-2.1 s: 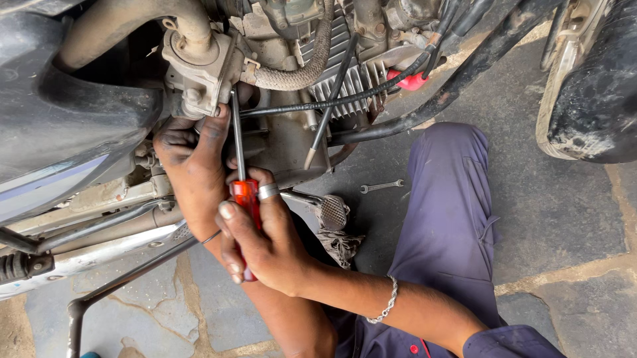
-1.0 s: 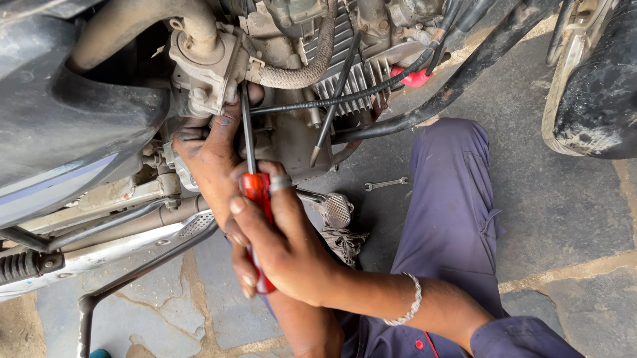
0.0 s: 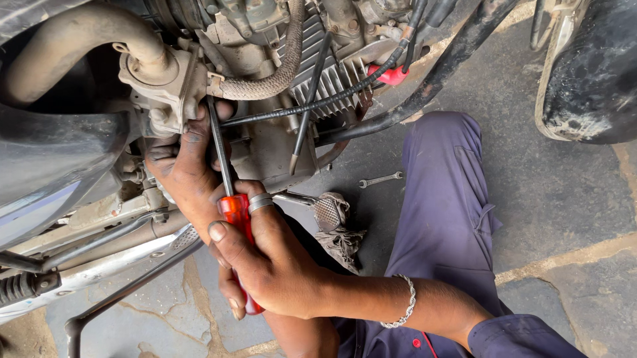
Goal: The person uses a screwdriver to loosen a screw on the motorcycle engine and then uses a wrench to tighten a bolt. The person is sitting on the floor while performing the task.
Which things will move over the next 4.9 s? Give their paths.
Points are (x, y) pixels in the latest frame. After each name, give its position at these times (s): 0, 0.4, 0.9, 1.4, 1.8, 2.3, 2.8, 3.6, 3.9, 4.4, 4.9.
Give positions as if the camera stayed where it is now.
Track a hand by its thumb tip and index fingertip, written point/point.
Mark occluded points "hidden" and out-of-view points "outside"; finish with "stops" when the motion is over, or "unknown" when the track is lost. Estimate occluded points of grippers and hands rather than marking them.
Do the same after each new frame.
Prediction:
red-handled screwdriver: (232, 200) (247, 203) (229, 207) (226, 208) (239, 200) (255, 196) (246, 194) (251, 187) (247, 186) (241, 190) (242, 190)
left hand: (282, 206)/(278, 202) (283, 208)/(278, 203) (243, 207)/(237, 200) (237, 182)/(228, 172) (201, 112)/(192, 100) (208, 101)/(196, 94) (204, 102)/(199, 95) (207, 99)/(205, 96) (208, 98)/(200, 89) (209, 107)/(200, 93) (215, 111)/(212, 108)
right hand: (214, 227)/(215, 204) (244, 233)/(228, 215) (246, 214)/(210, 227) (236, 210)/(224, 264) (255, 205)/(225, 222) (267, 197)/(240, 213) (263, 190)/(233, 215) (269, 184)/(239, 211) (261, 179)/(234, 207) (260, 182)/(229, 216) (254, 186)/(234, 216)

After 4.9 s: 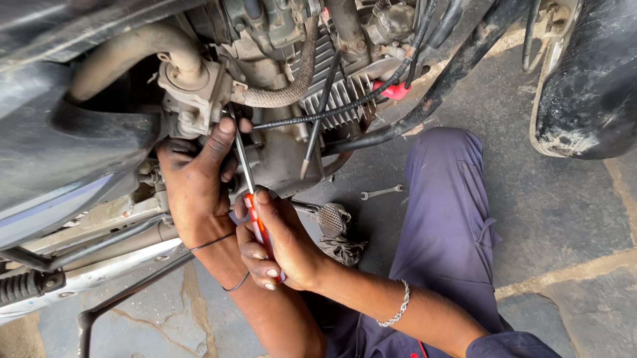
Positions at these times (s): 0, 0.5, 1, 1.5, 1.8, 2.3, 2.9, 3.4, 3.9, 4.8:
red-handled screwdriver: (251, 195) (270, 187) (244, 193) (248, 196) (243, 197) (246, 198) (261, 187) (244, 188) (242, 152) (237, 144)
left hand: (229, 120)/(227, 116) (233, 121)/(233, 115) (221, 120)/(224, 115) (222, 117)/(227, 113) (221, 119)/(228, 116) (218, 115)/(226, 114) (204, 121)/(206, 133) (221, 159)/(207, 145) (248, 150)/(236, 148) (240, 150)/(234, 176)
right hand: (263, 191)/(241, 220) (284, 181)/(262, 213) (258, 191)/(233, 217) (265, 190)/(239, 224) (258, 190)/(232, 224) (258, 193)/(237, 224) (272, 185)/(257, 213) (260, 185)/(237, 211) (256, 187)/(240, 179) (249, 196)/(228, 219)

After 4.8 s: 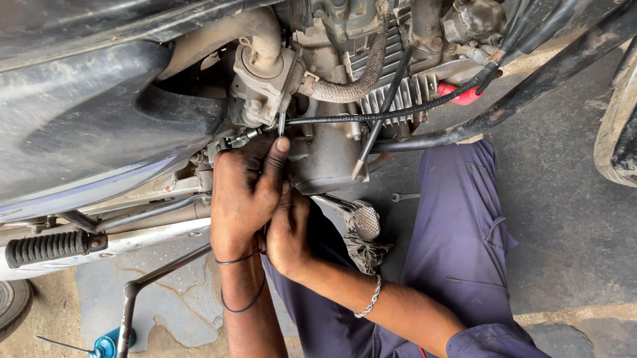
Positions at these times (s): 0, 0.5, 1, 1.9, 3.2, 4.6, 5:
red-handled screwdriver: (282, 132) (279, 130) (279, 140) (326, 178) (282, 163) (273, 167) (286, 159)
left hand: (285, 139)/(275, 165) (281, 139)/(273, 159) (285, 151)/(278, 170) (303, 117)/(315, 139) (282, 107)/(270, 116) (268, 85)/(258, 125) (280, 81)/(276, 112)
right hand: (286, 186)/(262, 205) (282, 185)/(250, 203) (283, 199)/(264, 220) (327, 199)/(328, 186) (281, 179)/(269, 185) (268, 187)/(258, 182) (281, 181)/(268, 171)

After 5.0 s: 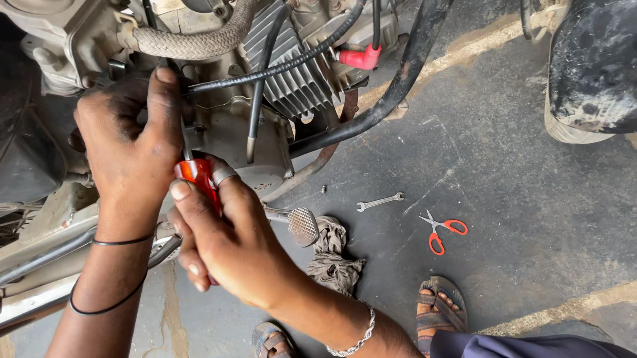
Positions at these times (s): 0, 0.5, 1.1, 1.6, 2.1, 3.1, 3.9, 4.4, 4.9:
red-handled screwdriver: (190, 163) (195, 155) (184, 160) (170, 163) (173, 163) (479, 173) (465, 178) (455, 199) (436, 198)
left hand: (165, 75)/(179, 115) (147, 57)/(162, 109) (152, 59)/(150, 112) (148, 63)/(151, 108) (155, 64)/(157, 110) (220, 128)/(206, 85) unknown
right hand: (175, 185)/(169, 180) (183, 176)/(173, 177) (167, 178)/(166, 174) (147, 192)/(164, 170) (159, 196)/(165, 179) (463, 184)/(453, 170) (461, 182)/(469, 170) (453, 195)/(455, 184) (367, 205)/(372, 197)

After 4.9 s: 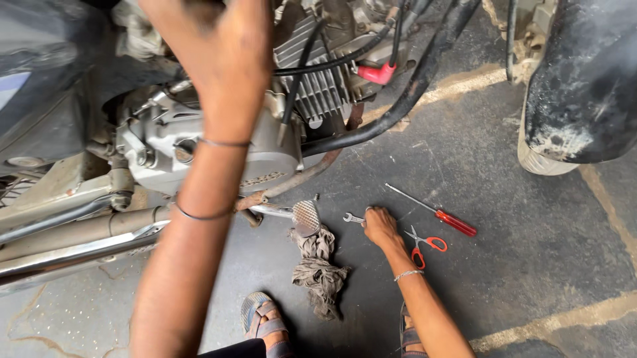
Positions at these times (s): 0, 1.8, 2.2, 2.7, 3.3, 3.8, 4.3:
silver open-ended wrench: (361, 221) hidden outside outside outside outside (386, 32)
left hand: outside (287, 42)/(313, 21) (290, 39)/(324, 35) (294, 42)/(326, 49) (292, 52)/(326, 60) (291, 48)/(321, 61) (290, 50)/(315, 27)
right hand: (355, 219)/(360, 211) outside outside outside/(398, 18) outside/(397, 34) (383, 73)/(399, 92) (482, 56)/(469, 80)

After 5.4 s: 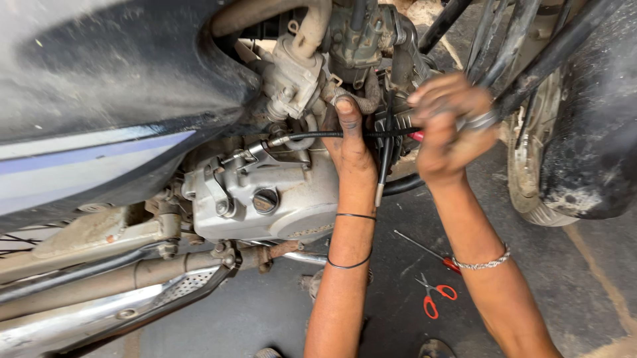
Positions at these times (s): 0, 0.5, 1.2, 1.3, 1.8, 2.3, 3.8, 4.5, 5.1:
silver open-ended wrench: (422, 68) (404, 82) (510, 55) (492, 47) (427, 16) (408, 21) (425, 61) (438, 32) (450, 107)
left hand: (345, 109)/(353, 88) (330, 107)/(336, 78) (320, 103)/(326, 77) (319, 103)/(321, 80) (317, 109)/(315, 83) (317, 109)/(312, 82) (314, 111)/(313, 81) (313, 110)/(311, 80) (396, 131)/(376, 120)
right hand: (432, 109)/(425, 108) (383, 138)/(385, 110) (482, 68)/(475, 59) (465, 57)/(458, 57) (454, 9)/(433, 1) (422, 11)/(413, 13) (392, 78)/(405, 73) (444, 39)/(427, 44) (430, 118)/(445, 106)

